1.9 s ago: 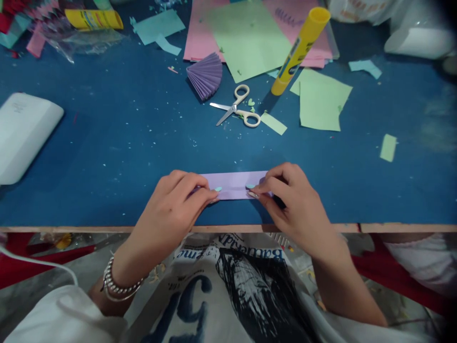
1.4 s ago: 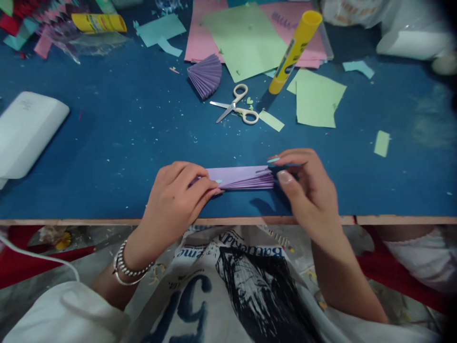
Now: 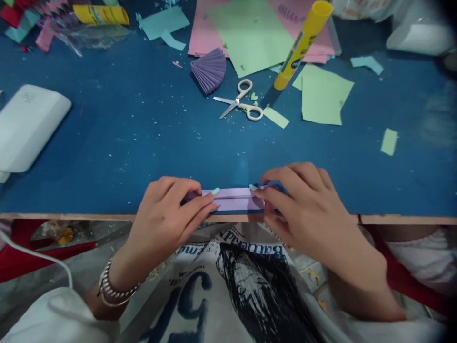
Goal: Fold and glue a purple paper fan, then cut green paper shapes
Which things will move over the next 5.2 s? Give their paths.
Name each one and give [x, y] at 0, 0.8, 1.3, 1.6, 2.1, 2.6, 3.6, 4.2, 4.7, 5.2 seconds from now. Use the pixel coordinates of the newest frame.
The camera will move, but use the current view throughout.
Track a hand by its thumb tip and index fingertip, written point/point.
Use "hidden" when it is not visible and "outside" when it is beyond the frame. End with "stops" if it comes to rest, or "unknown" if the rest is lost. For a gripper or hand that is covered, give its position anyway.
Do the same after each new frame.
pleated light purple paper strip: [230, 199] [237, 202] [240, 179] [239, 188] [239, 186] [238, 192] [240, 192] [235, 194] [236, 212] [258, 61]
left hand: [208, 208]/[212, 198] [218, 202]/[226, 188] [212, 196]/[226, 188] [215, 200]/[228, 192] [223, 205]/[225, 186] [220, 195]/[225, 185] [215, 192]/[223, 183] [196, 214]/[216, 195] [231, 225]/[236, 204] [273, 55]/[272, 89]
right hand: [267, 202]/[260, 197] [262, 202]/[255, 196] [267, 194]/[260, 189] [261, 195]/[258, 192] [262, 190]/[265, 192] [263, 199]/[259, 192] [270, 197]/[269, 197] [272, 217]/[263, 202] [278, 233]/[270, 231] outside

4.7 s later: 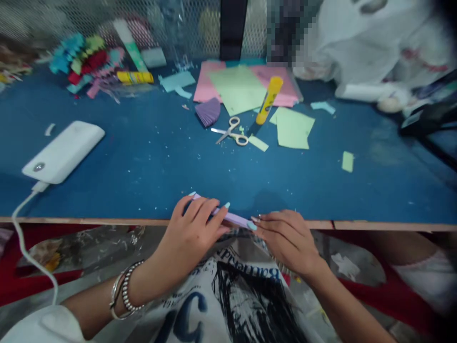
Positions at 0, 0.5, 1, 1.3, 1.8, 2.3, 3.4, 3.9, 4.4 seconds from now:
pleated light purple paper strip: [227, 215] [234, 114] [251, 132] [246, 136] [246, 143] [246, 142] [259, 133] stops
left hand: [223, 225]/[227, 208] [241, 112]/[246, 127] [210, 114]/[204, 126] [214, 117]/[202, 128] [215, 117]/[203, 128] [217, 119]/[205, 126] [237, 142]/[230, 139] [235, 145]/[229, 139] [235, 146]/[227, 141]
right hand: [262, 233]/[254, 230] [252, 72]/[251, 59] [252, 109]/[245, 119] [247, 115]/[241, 123] [242, 124]/[238, 131] [241, 124]/[238, 133] [243, 119]/[249, 129] [244, 121]/[247, 132] [243, 120]/[248, 134]

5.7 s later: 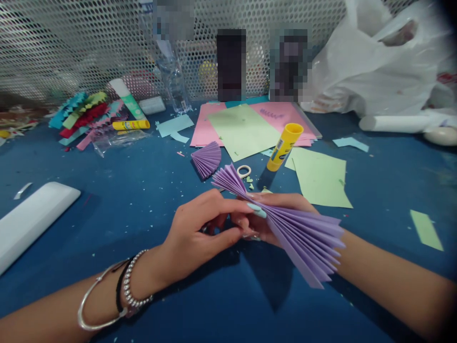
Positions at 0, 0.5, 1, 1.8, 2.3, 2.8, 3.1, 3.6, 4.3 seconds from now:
pleated light purple paper strip: [284, 224] [282, 224] [281, 222] [271, 230] [280, 214] [281, 220] [282, 222] [257, 213] [240, 234]
left hand: [240, 227]/[250, 210] [241, 230]/[241, 221] [241, 229]/[248, 224] [254, 244]/[253, 235] [248, 237]/[249, 213] [252, 240]/[253, 225] [251, 238]/[257, 229] [241, 214]/[245, 213] [255, 232]/[265, 230]
right hand: [250, 198]/[243, 213] [248, 201]/[249, 214] [244, 199]/[252, 212] [240, 208]/[244, 221] [248, 191]/[261, 200] [246, 194]/[261, 210] [247, 196]/[257, 212] [255, 183]/[252, 195] [253, 188]/[252, 199]

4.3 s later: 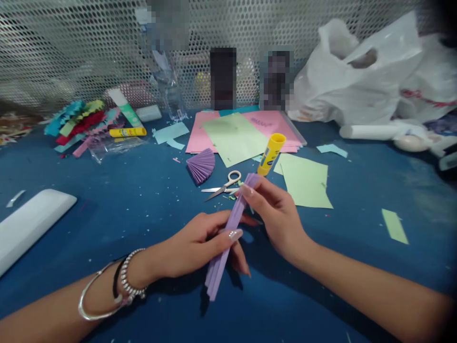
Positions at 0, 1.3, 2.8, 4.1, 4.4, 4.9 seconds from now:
pleated light purple paper strip: [230, 234] [190, 246] [195, 242] [194, 257] stops
small white-handled scissors: [225, 189] [241, 197] [231, 173] [249, 222] stops
left hand: [243, 232]/[254, 230] [213, 195]/[212, 208] [211, 191]/[216, 202] [226, 214]/[233, 226] [226, 213]/[231, 225] [227, 211]/[229, 225]
right hand: [241, 193]/[241, 202] [266, 195]/[248, 190] [236, 177]/[230, 167] [253, 246]/[261, 236] [254, 235]/[260, 235] [252, 234]/[256, 237]

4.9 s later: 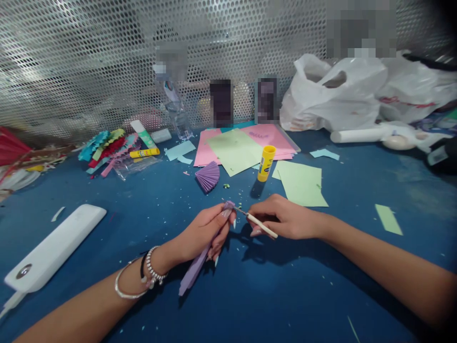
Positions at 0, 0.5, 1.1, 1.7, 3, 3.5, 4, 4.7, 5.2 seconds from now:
pleated light purple paper strip: [206, 249] [205, 256] [204, 256] [204, 255] [203, 252] [204, 255] [196, 228] [246, 254] [243, 249]
small white-handled scissors: [249, 217] [250, 224] [250, 224] [249, 222] hidden hidden hidden [253, 202] [258, 198]
left hand: [232, 211]/[235, 224] [238, 219]/[236, 237] [237, 218]/[236, 234] [236, 218]/[235, 233] [234, 213]/[236, 227] [235, 215]/[237, 229] [192, 195]/[205, 203] [256, 297]/[297, 294] [236, 230]/[235, 207]
right hand: [254, 230]/[259, 233] [254, 238]/[269, 236] stops

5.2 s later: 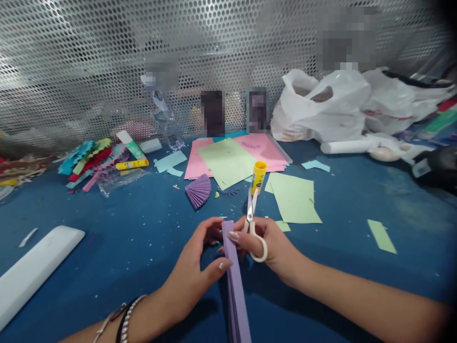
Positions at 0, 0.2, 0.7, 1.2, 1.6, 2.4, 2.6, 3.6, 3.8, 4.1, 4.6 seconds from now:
pleated light purple paper strip: [235, 284] [229, 281] [193, 270] [192, 272] [195, 276] [194, 271] [196, 273] [196, 276] stops
small white-handled scissors: [251, 221] [250, 227] [251, 226] [244, 252] [245, 255] stops
left hand: [227, 261]/[227, 230] [232, 249]/[237, 231] [214, 230]/[225, 232] [218, 230]/[222, 245] [223, 240]/[228, 254] [220, 234]/[226, 247] [223, 239]/[227, 251] [224, 244]/[229, 258] [224, 243]/[228, 257] [224, 243]/[230, 257] [227, 247]/[231, 262]
right hand: [231, 239]/[232, 237] [229, 242]/[225, 237] [236, 238]/[247, 243] [243, 266]/[260, 269] [243, 267]/[259, 269] [245, 272]/[260, 273] [244, 270]/[258, 272] [244, 270]/[261, 272] [246, 266]/[259, 272] [250, 268]/[261, 272] [246, 269]/[263, 271]

